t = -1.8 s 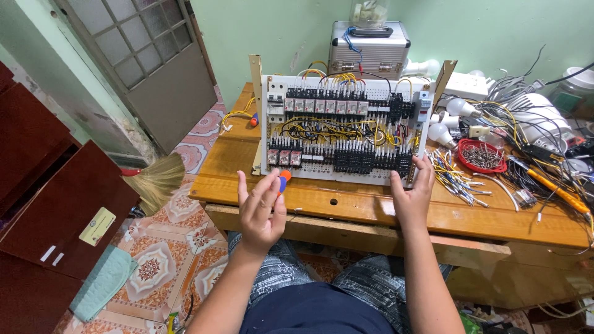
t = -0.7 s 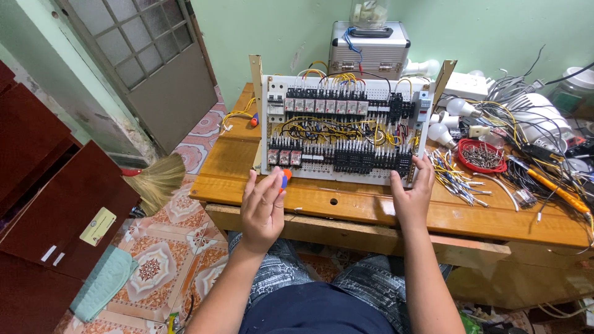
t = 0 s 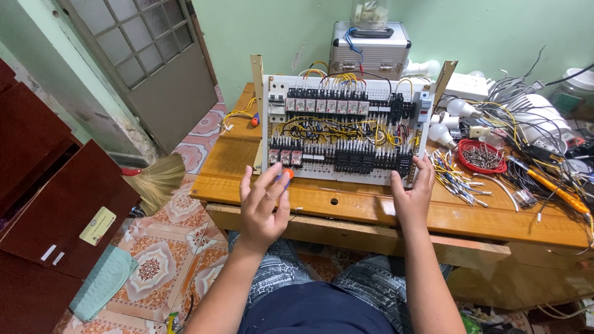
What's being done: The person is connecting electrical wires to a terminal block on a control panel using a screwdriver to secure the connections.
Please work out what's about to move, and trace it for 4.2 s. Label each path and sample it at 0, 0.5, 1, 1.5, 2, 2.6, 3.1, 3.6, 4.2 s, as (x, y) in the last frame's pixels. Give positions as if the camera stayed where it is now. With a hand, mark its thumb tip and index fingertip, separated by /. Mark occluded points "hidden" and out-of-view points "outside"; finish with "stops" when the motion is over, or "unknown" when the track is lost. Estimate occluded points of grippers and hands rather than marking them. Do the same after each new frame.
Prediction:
left hand: (286, 190)/(290, 175) (285, 191)/(283, 174) (288, 191)/(283, 177) (288, 193)/(281, 179) (297, 198)/(292, 186) (290, 195)/(284, 183) (290, 195)/(284, 183) (292, 194)/(286, 182) (293, 190)/(296, 175)

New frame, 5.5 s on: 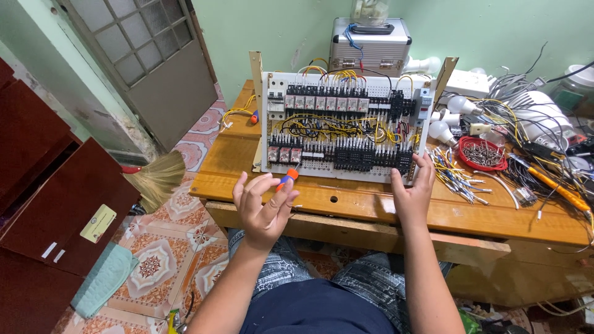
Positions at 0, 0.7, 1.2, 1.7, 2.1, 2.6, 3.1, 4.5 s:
right hand: (392, 172)/(411, 159) (392, 172)/(412, 159) (391, 172)/(411, 159) (391, 172)/(411, 158) (392, 172)/(412, 158) (392, 172)/(411, 158) (392, 172)/(411, 159) (297, 171)/(298, 169)

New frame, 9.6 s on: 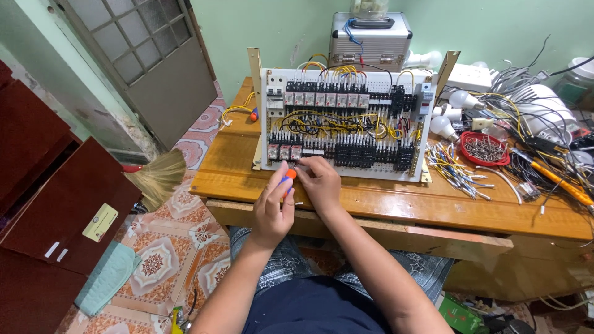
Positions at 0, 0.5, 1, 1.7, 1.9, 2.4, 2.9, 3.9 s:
orange and blue screwdriver: (288, 181) (286, 179) (288, 183) (282, 185) (282, 186) (271, 188) (270, 187) (283, 176)
left hand: (293, 190)/(292, 180) (296, 189)/(292, 178) (296, 189)/(289, 171) (293, 188)/(286, 176) (292, 189)/(284, 178) (281, 188)/(270, 179) (279, 188)/(268, 182) (289, 184)/(276, 169)

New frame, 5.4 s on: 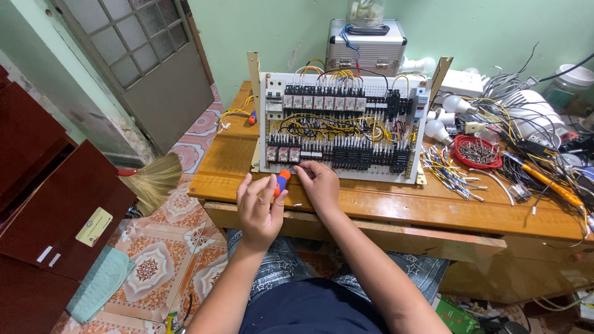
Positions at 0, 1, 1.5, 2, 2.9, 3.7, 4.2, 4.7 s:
left hand: (284, 192)/(276, 177) (289, 191)/(282, 177) (282, 189)/(278, 169) (284, 191)/(277, 171) (300, 197)/(271, 165) (290, 185)/(291, 172) (279, 183)/(280, 177) (278, 179)/(279, 162)
right hand: (295, 169)/(299, 166) (295, 170)/(298, 169) (295, 170)/(299, 169) (297, 167)/(294, 166) (287, 174)/(270, 150) (297, 168)/(299, 167) stops

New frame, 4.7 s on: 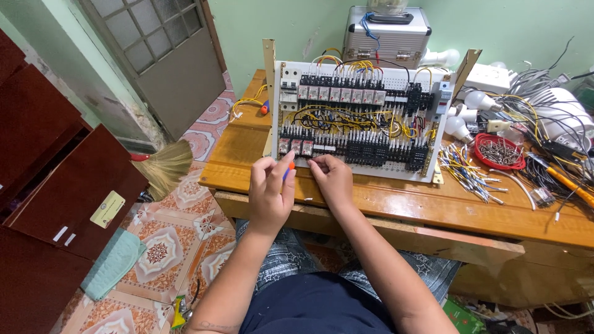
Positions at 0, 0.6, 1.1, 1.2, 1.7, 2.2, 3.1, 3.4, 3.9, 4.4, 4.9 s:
left hand: (291, 172)/(293, 154) (288, 183)/(283, 163) (291, 183)/(286, 168) (288, 183)/(286, 166) (289, 186)/(289, 171) (289, 185)/(290, 169) (294, 184)/(287, 170) stops

